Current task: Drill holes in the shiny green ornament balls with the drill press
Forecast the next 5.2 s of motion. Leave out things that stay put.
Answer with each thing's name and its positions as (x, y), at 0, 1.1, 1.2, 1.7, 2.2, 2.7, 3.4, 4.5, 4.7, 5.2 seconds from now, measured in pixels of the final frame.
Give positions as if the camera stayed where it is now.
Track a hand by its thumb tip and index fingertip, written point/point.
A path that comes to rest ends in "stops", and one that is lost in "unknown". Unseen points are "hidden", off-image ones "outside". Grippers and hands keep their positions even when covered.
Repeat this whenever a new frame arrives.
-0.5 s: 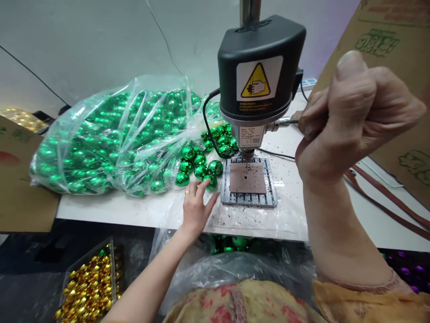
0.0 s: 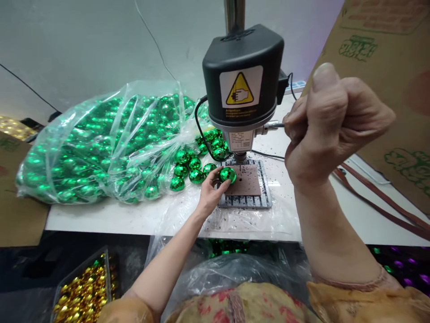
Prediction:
drill press feed lever: (284, 125) (289, 115) (287, 117) (281, 130) (281, 135) (280, 132) (283, 123) (290, 117) stops
shiny green ornament ball: (228, 176) (243, 172) (243, 172) (243, 172) (242, 172) (241, 173) hidden hidden hidden hidden
shiny green ornament ball: (210, 170) (210, 170) (210, 170) (210, 170) (210, 170) (210, 170) (210, 170) (235, 171) (236, 173) (241, 174)
left hand: (230, 179)/(223, 167) (244, 181)/(238, 166) (246, 182)/(239, 166) (247, 182)/(239, 166) (247, 182)/(239, 167) (247, 182)/(239, 167) (219, 198)/(220, 191) (238, 176)/(230, 164) (241, 178)/(233, 164) (246, 181)/(239, 166)
right hand: (317, 72)/(290, 123) (333, 9)/(292, 99) (316, 42)/(292, 111) (305, 112)/(294, 156) (302, 137)/(303, 171) (306, 108)/(288, 149) (324, 58)/(287, 113) (325, 57)/(292, 114) (325, 60)/(292, 115) (318, 61)/(295, 123)

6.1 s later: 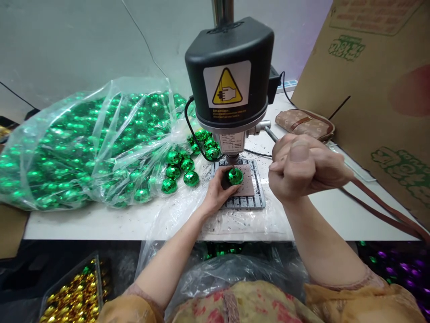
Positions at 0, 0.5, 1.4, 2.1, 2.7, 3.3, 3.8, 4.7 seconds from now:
drill press feed lever: (275, 138) (276, 136) (273, 129) (283, 125) (286, 125) (279, 133) (275, 136) (276, 128)
shiny green ornament ball: (191, 179) (191, 179) (189, 180) (222, 175) (233, 176) (235, 176) (235, 176) (231, 180)
left hand: (241, 184)/(233, 168) (240, 183)/(233, 169) (196, 183)/(193, 172) (225, 177)/(219, 165) (237, 182)/(229, 167) (240, 182)/(232, 167) (239, 182)/(233, 168) (238, 184)/(228, 172)
right hand: (292, 147)/(288, 175) (294, 123)/(286, 163) (316, 57)/(283, 118) (317, 59)/(282, 121) (313, 52)/(287, 119) (307, 111)/(289, 156) (294, 136)/(287, 172) (311, 58)/(282, 121)

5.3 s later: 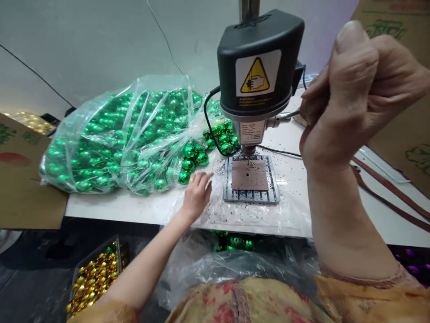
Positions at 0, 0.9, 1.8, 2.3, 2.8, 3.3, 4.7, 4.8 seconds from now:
drill press feed lever: (298, 112) (305, 110) (312, 107) (303, 117) (297, 123) (297, 127) (301, 112) (302, 112)
shiny green ornament ball: (202, 159) (224, 168) (249, 168) (249, 170) (249, 169) (250, 168) hidden hidden
shiny green ornament ball: (184, 178) (184, 178) (184, 178) (184, 178) (184, 178) (184, 178) (199, 179) (198, 178)
left hand: (209, 184)/(215, 175) (227, 173)/(224, 158) (253, 177)/(246, 162) (254, 178)/(247, 162) (254, 178)/(247, 162) (254, 178)/(247, 162) (199, 183)/(202, 174) (199, 182)/(201, 172)
right hand: (350, 35)/(309, 99) (354, 39)/(306, 103) (354, 29)/(313, 106) (333, 99)/(311, 146) (319, 123)/(302, 158) (309, 138)/(302, 165) (346, 47)/(308, 107) (344, 49)/(307, 108)

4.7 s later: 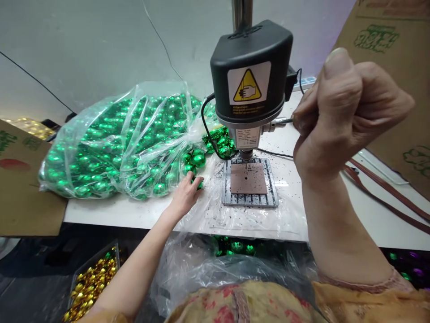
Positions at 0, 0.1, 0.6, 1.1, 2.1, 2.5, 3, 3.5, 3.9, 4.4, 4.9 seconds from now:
drill press feed lever: (292, 120) (294, 120) (297, 119) (301, 119) (303, 117) (295, 128) (290, 132) (289, 135) (296, 122) (294, 123) (297, 120)
shiny green ornament ball: (198, 183) (197, 182) (217, 173) (232, 171) (251, 171) (250, 171) (249, 172) (249, 172) (244, 176) hidden hidden
shiny green ornament ball: (198, 160) (198, 160) (198, 160) (198, 160) (198, 160) (198, 160) (198, 160) (198, 160) (198, 160) (198, 160) (216, 163)
left hand: (197, 187)/(201, 178) (198, 186)/(200, 176) (220, 176)/(217, 166) (224, 166)/(226, 160) (252, 181)/(243, 165) (254, 180)/(245, 166) (254, 181)/(245, 166) (253, 181)/(245, 166) (249, 183)/(240, 170) (219, 211)/(221, 203) (219, 165)/(214, 155)
right hand: (332, 60)/(299, 115) (330, 61)/(299, 117) (333, 62)/(302, 122) (333, 69)/(303, 127) (333, 76)/(304, 132) (317, 113)/(303, 155) (307, 133)/(301, 165) (297, 150)/(296, 174) (331, 57)/(302, 118) (337, 60)/(299, 115) (335, 61)/(301, 116)

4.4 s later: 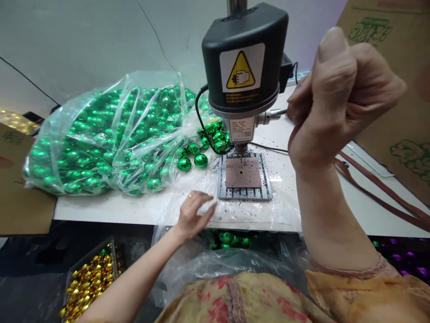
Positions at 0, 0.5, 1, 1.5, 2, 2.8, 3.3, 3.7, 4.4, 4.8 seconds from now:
drill press feed lever: (287, 111) (290, 107) (295, 107) (293, 107) (286, 117) (284, 124) (288, 113) (285, 116) (288, 109) (299, 106)
shiny green ornament ball: (201, 161) (210, 158) (236, 164) (242, 167) (242, 166) (242, 167) (236, 178) hidden hidden hidden
shiny green ornament ball: (184, 164) (184, 164) (184, 164) (184, 164) (184, 164) (184, 164) (184, 164) (184, 164) (214, 171) (234, 168)
left hand: (213, 205)/(215, 197) (213, 160)/(209, 150) (238, 168)/(233, 156) (247, 173)/(240, 158) (247, 174)/(241, 159) (247, 174)/(241, 159) (243, 184)/(234, 171) (227, 243)/(228, 225) (214, 170)/(212, 160) (237, 172)/(231, 160)
right hand: (332, 40)/(292, 102) (329, 41)/(294, 104) (331, 39)/(300, 107) (331, 48)/(297, 113) (309, 102)/(303, 147) (297, 131)/(294, 161) (332, 31)/(294, 97) (349, 35)/(290, 98) (333, 33)/(295, 101) (325, 33)/(301, 102)

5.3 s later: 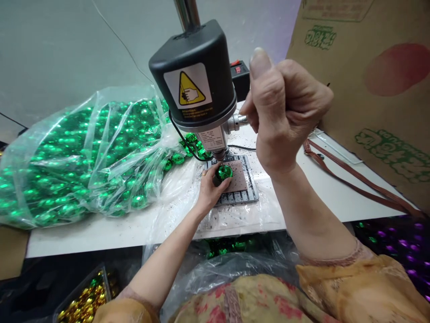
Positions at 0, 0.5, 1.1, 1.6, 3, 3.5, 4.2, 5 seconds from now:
drill press feed lever: (249, 119) (244, 124) (245, 129) hidden (237, 119) (240, 119) (241, 117) (242, 128)
shiny green ornament ball: hidden hidden (199, 154) (199, 154) (195, 158) (212, 176) (224, 172) (224, 172)
left hand: (230, 177)/(222, 163) (232, 178)/(223, 165) (232, 179)/(223, 166) (232, 179)/(222, 166) (200, 163)/(197, 153) (217, 179)/(213, 168) (231, 177)/(224, 164) (231, 178)/(224, 164)
right hand: (249, 59)/(250, 116) (259, 101)/(264, 145) (257, 129)/(262, 163) unknown

